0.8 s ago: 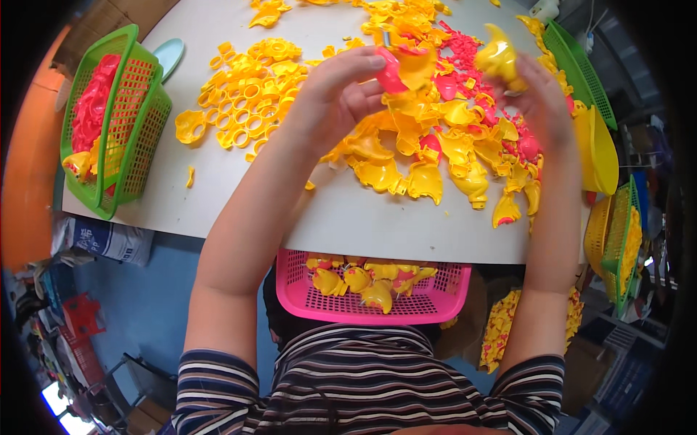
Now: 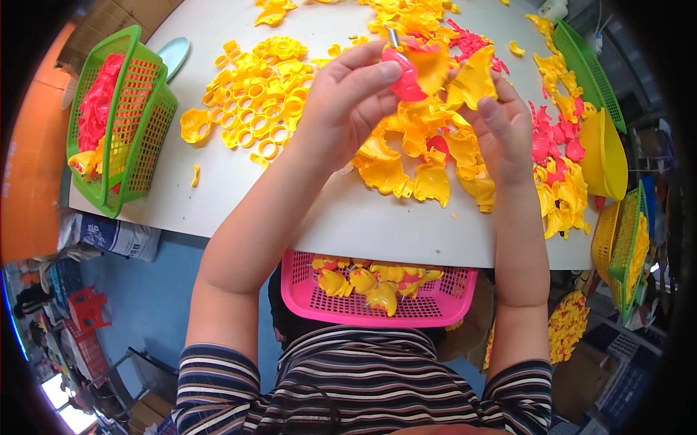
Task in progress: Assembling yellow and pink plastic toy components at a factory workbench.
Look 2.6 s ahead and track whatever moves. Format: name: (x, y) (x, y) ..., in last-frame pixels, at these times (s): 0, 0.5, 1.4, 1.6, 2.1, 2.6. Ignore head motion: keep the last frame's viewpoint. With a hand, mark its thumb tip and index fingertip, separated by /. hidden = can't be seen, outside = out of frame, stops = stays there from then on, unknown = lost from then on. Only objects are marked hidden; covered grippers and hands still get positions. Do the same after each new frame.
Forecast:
yellow and pink toy half with metal pin: (415, 71) (427, 92) (442, 93) (447, 95) (454, 102) (415, 97)
yellow toy shell half: (473, 78) (447, 73) (454, 70) (461, 70) (467, 75) (429, 96)
left hand: (396, 69)/(413, 55) (430, 121)/(432, 70) (439, 118)/(444, 80) (441, 120)/(447, 82) (449, 129)/(456, 89) (441, 107)/(424, 72)
right hand: (472, 101)/(462, 63) (449, 110)/(450, 64) (453, 120)/(459, 68) (459, 124)/(463, 67) (473, 129)/(466, 69) (422, 126)/(434, 68)

